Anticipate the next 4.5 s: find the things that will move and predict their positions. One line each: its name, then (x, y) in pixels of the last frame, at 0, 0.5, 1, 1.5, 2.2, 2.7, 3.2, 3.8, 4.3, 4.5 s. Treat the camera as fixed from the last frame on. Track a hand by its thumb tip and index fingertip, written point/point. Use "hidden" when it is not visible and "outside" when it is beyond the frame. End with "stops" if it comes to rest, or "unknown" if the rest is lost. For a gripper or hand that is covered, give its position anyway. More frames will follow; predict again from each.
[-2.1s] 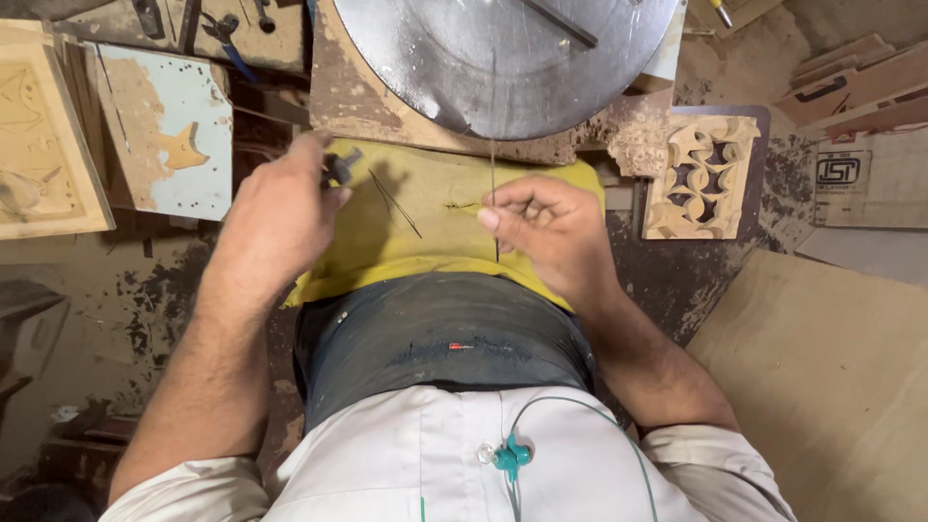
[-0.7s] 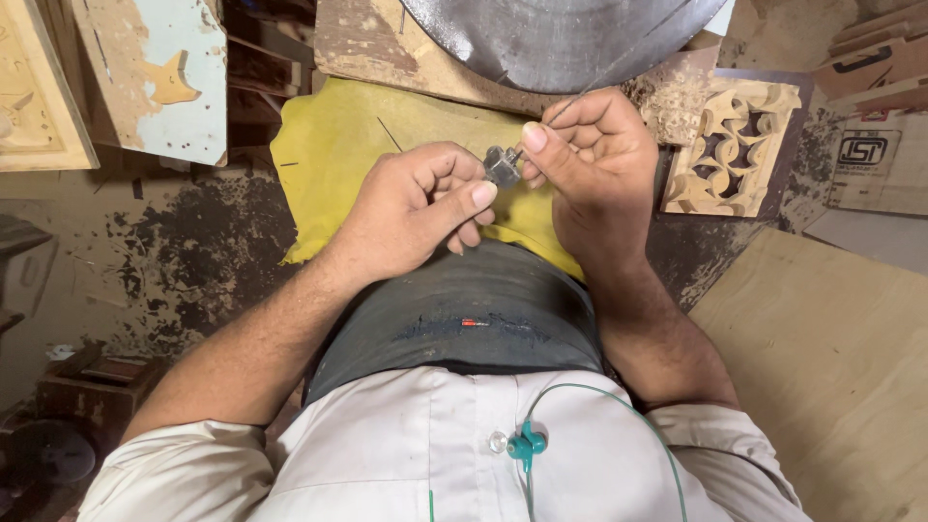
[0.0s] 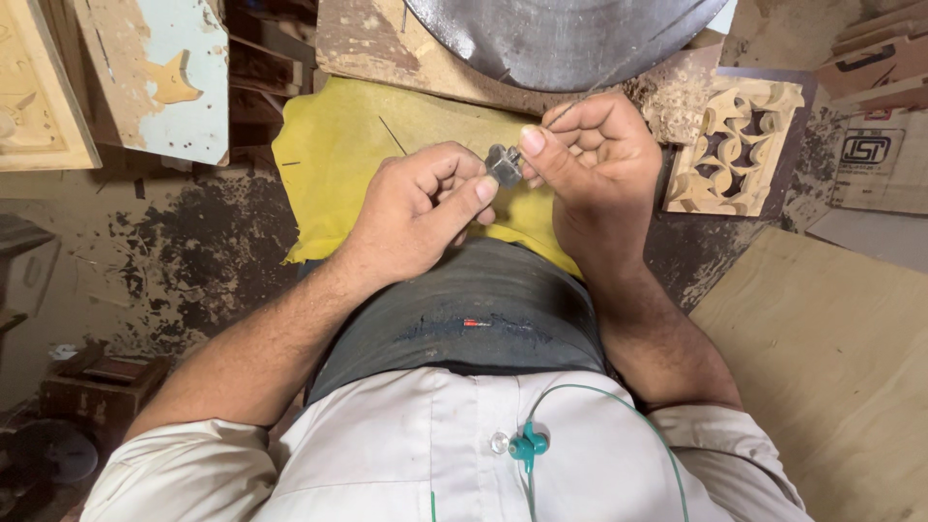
metal blade clamp: (503, 167) (502, 164) (492, 160) (456, 154) (428, 58) (451, 72) (459, 75) (453, 57) outside outside
long thin saw blade: (586, 93) (582, 91) (546, 76) (482, 111) outside outside outside outside outside hidden
black hex key: outside outside outside outside (586, 11) (529, 130) (531, 123) (525, 112) outside outside
left hand: (489, 185)/(481, 197) (486, 185)/(484, 190) (465, 175)/(474, 191) (429, 157)/(446, 173) (408, 71)/(428, 103) (428, 86)/(446, 118) (438, 85)/(460, 121) (503, 43)/(491, 83) outside outside
right hand: (534, 135)/(555, 124) (535, 134)/(553, 120) (506, 179)/(516, 147) (514, 146)/(494, 180) (615, 2)/(581, 36) (530, 146)/(536, 133) (545, 139)/(543, 141) (525, 131)/(526, 135) outside/(610, 33) outside

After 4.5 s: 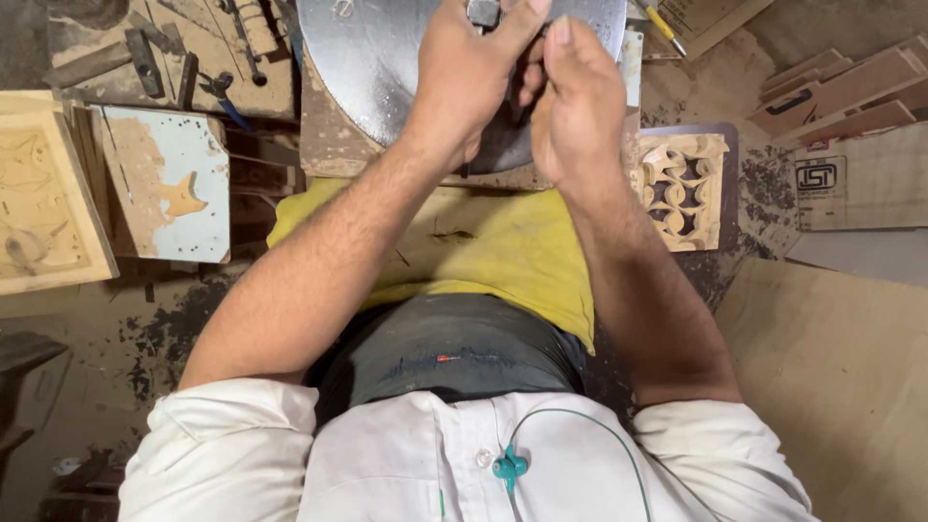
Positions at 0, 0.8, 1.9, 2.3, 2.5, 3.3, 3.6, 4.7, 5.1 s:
metal blade clamp: (483, 12) outside outside outside outside outside (373, 174) (142, 236) (256, 310)
black hex key: (519, 80) hidden hidden hidden hidden hidden (456, 193) (175, 205) (214, 177)
left hand: outside/(530, 37) outside outside outside outside outside/(529, 3) (432, 191)/(400, 183) (146, 241)/(142, 230) (292, 310)/(278, 299)
right hand: (563, 25)/(539, 49) (619, 8)/(574, 6) (587, 1)/(559, 43) outside/(574, 1) outside (590, 13)/(547, 11) (447, 189)/(437, 192) (477, 265)/(478, 260) (403, 284)/(423, 276)

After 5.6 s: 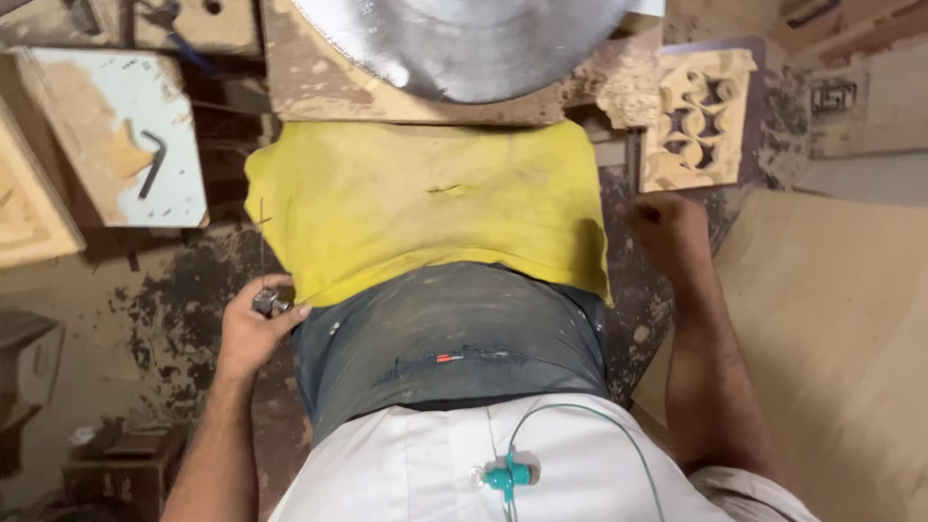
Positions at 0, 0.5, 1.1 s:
metal blade clamp: (268, 302) (278, 261) (151, 164)
long thin saw blade: (262, 246) (278, 205) (141, 113)
yellow cloth: (432, 200) (446, 187) (470, 140)
left hand: (308, 309)/(293, 284) (296, 266)/(295, 249) (169, 177)/(168, 163)
right hand: (618, 216)/(627, 213) (624, 239)/(620, 221) (604, 126)/(597, 100)

